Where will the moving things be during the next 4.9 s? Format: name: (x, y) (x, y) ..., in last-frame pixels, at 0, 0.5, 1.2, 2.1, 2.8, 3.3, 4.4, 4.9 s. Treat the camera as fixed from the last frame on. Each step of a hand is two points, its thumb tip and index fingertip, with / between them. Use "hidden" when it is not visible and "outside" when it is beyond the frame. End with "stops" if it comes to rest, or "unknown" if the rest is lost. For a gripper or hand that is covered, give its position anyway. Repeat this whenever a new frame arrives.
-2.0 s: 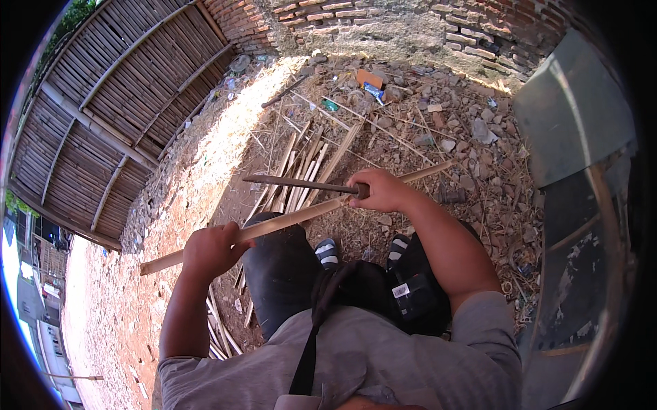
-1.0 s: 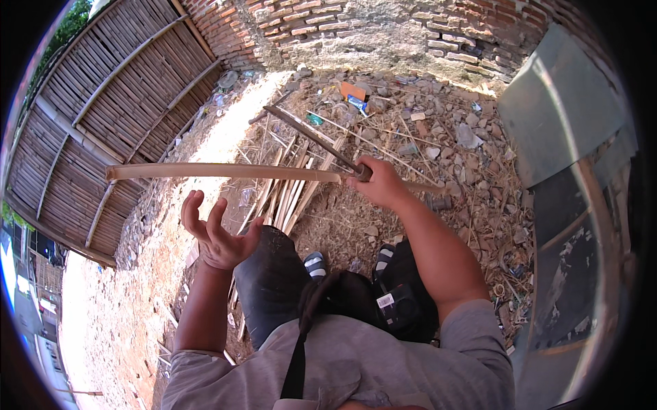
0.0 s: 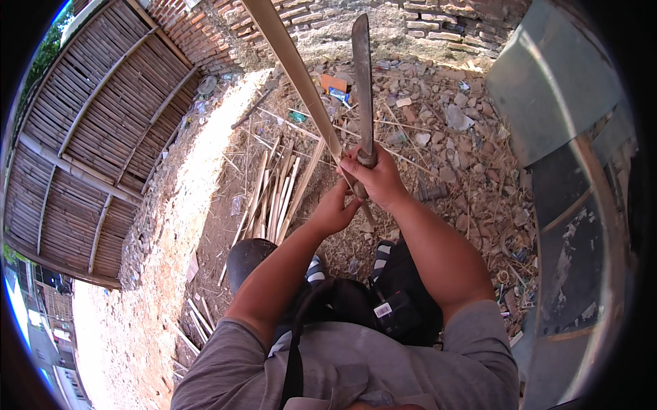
long flat bamboo strip: (338, 156) (345, 141) (331, 88) (334, 177) (287, 209) (293, 206) (296, 207) (299, 208)
machete with wooden handle: (365, 108) (409, 95) (373, 92) (373, 101) (275, 229) (289, 222) (284, 233) (295, 214)
left hand: (361, 201)/(356, 179) (346, 173)/(351, 173) (300, 146)/(296, 162) (264, 283)/(251, 281) (253, 303)/(240, 311) stops
right hand: (344, 161)/(350, 158) (371, 137)/(377, 139) (367, 141)/(377, 135) (351, 155)/(363, 156) (315, 232)/(320, 219) (334, 219)/(332, 214) (333, 212)/(329, 205) (342, 217)/(342, 205)

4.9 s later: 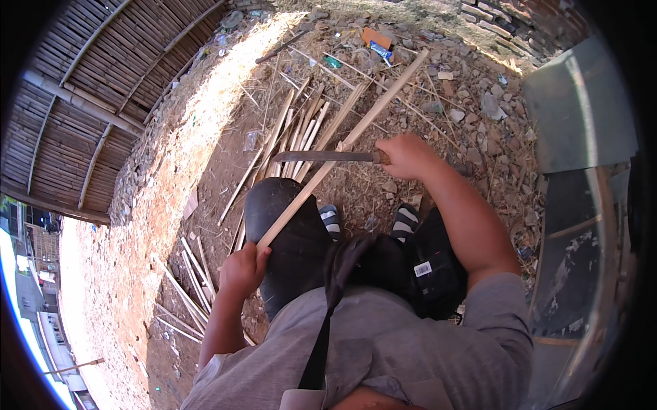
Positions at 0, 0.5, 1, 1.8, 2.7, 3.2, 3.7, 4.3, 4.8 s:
machete with wooden handle: (335, 156) (314, 178) (334, 139) (335, 139) (312, 174) (316, 180) (328, 162) (364, 95) (384, 102)
right hand: (385, 169)/(387, 156) (375, 170)/(373, 157) (372, 169)/(373, 158) (373, 168)/(370, 154) (374, 171)/(371, 160) (374, 176)/(368, 167) (385, 165)/(379, 157) (402, 136)/(402, 119) (423, 137)/(423, 124)

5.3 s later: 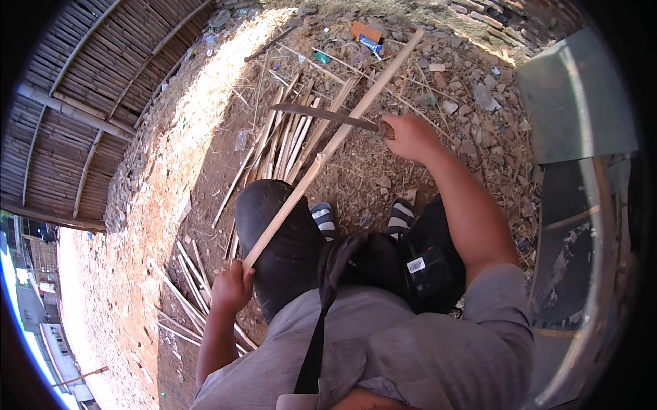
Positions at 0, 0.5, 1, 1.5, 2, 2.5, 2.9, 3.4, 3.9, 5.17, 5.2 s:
long flat bamboo strip: (321, 160) (322, 166) (317, 169) (324, 169) (345, 163) (345, 161) (328, 174) (315, 173) (311, 172) (309, 181) (309, 182)
machete with wooden handle: (339, 118) (366, 74) (376, 55) (376, 50) (405, 58) (408, 61) (405, 72) (353, 94) (319, 143) (320, 151) (316, 160)
left hand: (252, 270)/(239, 273) (248, 277)/(237, 279) (232, 287)/(223, 282) (249, 278)/(240, 271) (287, 217)/(272, 227) (258, 236)/(255, 248) (254, 276)/(238, 271) (251, 270)/(248, 276) (247, 266)/(248, 280) (240, 274)/(237, 285) (240, 274)/(237, 285)
right hand: (390, 141)/(382, 124) (378, 130)/(380, 123) (374, 121)/(381, 118) (373, 119)/(377, 116) (400, 115)/(401, 112) (403, 114)/(403, 110) (394, 119)/(392, 112) (387, 136)/(393, 121) (370, 159)/(369, 145) (376, 157)/(372, 150) (375, 158)/(371, 151)

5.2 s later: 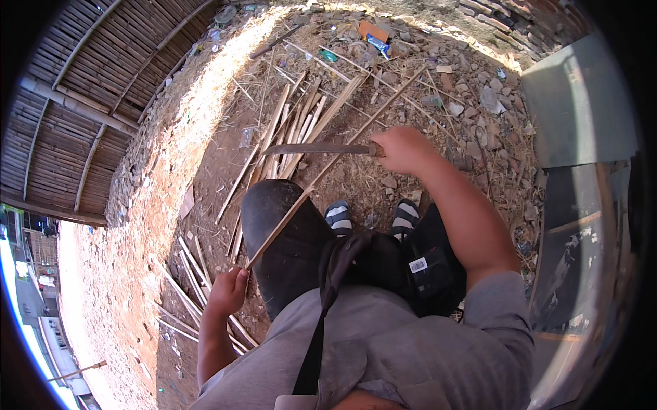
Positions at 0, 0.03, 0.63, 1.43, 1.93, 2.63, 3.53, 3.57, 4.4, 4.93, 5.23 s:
long flat bamboo strip: (318, 178) (319, 179) (315, 185) (306, 182) (305, 185) (302, 199) stops
machete with wooden handle: (331, 149) (326, 158) (340, 146) (353, 118) (361, 108) (342, 154) (362, 118) (357, 130) (417, 85) (422, 84) (387, 101)
left hand: (245, 270)/(242, 281) (245, 271)/(241, 281) (238, 276)/(236, 289) (236, 275)/(237, 293) (235, 278)/(236, 295) (229, 281)/(228, 296) (223, 286)/(222, 301) stops
right hand: (386, 158)/(383, 151) (386, 159)/(382, 152) (396, 155)/(395, 146) (402, 147)/(400, 136) (405, 139)/(402, 128) (403, 150)/(398, 141) (417, 136)/(413, 124) (415, 137)/(411, 125) (447, 126)/(449, 109) (445, 126)/(446, 114) (431, 128)/(429, 115)

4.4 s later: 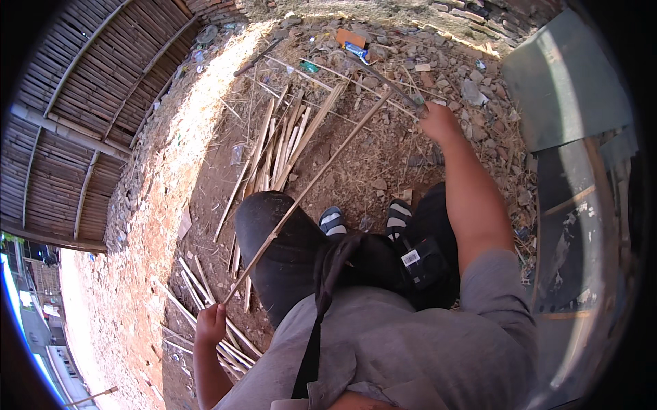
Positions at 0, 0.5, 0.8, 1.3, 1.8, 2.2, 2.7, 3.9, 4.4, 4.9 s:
long flat bamboo strip: (289, 212) (290, 211) (288, 210) (288, 207) (297, 211) (297, 210) (293, 206) (289, 204) (282, 207) (289, 180)
machete with wooden handle: (390, 85) (395, 84) (362, 104) (366, 91) (390, 84) (413, 68) (418, 69) (401, 73) (384, 75) (341, 113)
left hand: (222, 304)/(222, 317) (223, 303)/(222, 317) (224, 302)/(224, 317) (227, 301)/(227, 315) (235, 303)/(232, 310) (235, 304)/(233, 308) (233, 303)/(231, 308) (234, 300)/(231, 310) (229, 300)/(227, 313) (236, 282)/(236, 296)
right hand: (425, 121)/(425, 104) (422, 121)/(423, 109) (408, 125)/(406, 113) (407, 121)/(407, 111) (418, 117)/(420, 106) (415, 110)/(421, 111) (417, 112)/(428, 115) (412, 116)/(414, 116) (401, 110)/(411, 115) (375, 148)/(378, 143)

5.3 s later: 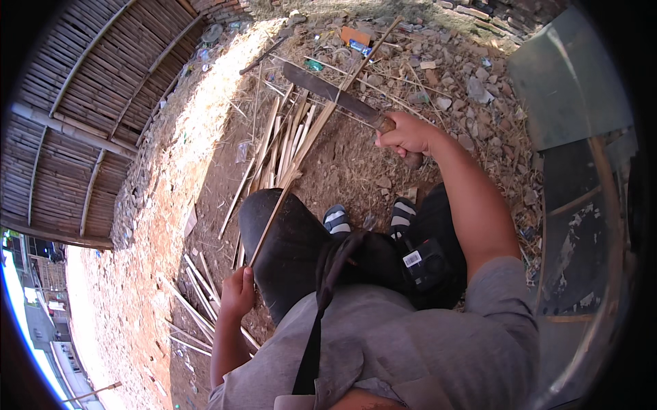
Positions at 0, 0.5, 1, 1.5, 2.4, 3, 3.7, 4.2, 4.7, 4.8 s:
long flat bamboo strip: (297, 165) (299, 166) (297, 155) (297, 155) (304, 155) (296, 153) (292, 135) (288, 139) (287, 143) (291, 130)
machete with wooden handle: (349, 102) (341, 122) (350, 100) (371, 82) (331, 107) (343, 97) (315, 123) (313, 132) (380, 60) (382, 55)
left hand: (246, 270)/(246, 284) (252, 266)/(252, 281) (254, 264)/(257, 279) (253, 260)/(250, 274) (254, 259)/(254, 274) (253, 258)/(254, 273) (259, 246)/(271, 271) (256, 253)/(267, 278) (248, 258)/(259, 281) (252, 250)/(264, 275)
right hand: (381, 139)/(384, 134) (379, 154)/(382, 147) (381, 142)/(385, 137) (390, 129)/(394, 123) (374, 145)/(376, 135) (375, 142)/(376, 131) (363, 152)/(361, 137) (369, 161)/(366, 142) (383, 107)/(391, 106) (377, 103)/(385, 103)

